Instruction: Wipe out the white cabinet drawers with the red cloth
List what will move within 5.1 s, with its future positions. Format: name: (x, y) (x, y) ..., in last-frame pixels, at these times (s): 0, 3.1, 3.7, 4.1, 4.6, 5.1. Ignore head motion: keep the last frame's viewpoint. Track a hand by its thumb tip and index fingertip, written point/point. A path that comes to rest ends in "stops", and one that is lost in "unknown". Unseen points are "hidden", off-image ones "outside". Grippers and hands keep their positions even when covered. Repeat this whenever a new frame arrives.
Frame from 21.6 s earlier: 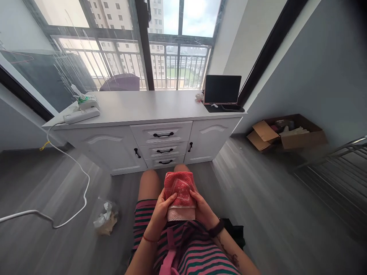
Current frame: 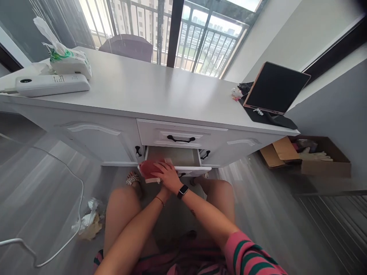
red cloth: (151, 170) (222, 192) (232, 260) outside (187, 218) (178, 197)
white drawer with black handle: (175, 170) (174, 153) stops
left hand: (175, 169)/(176, 167) (214, 184)/(216, 188) (235, 272)/(216, 230) (223, 274)/(223, 241) (190, 216)/(189, 205) (186, 204)/(178, 190)

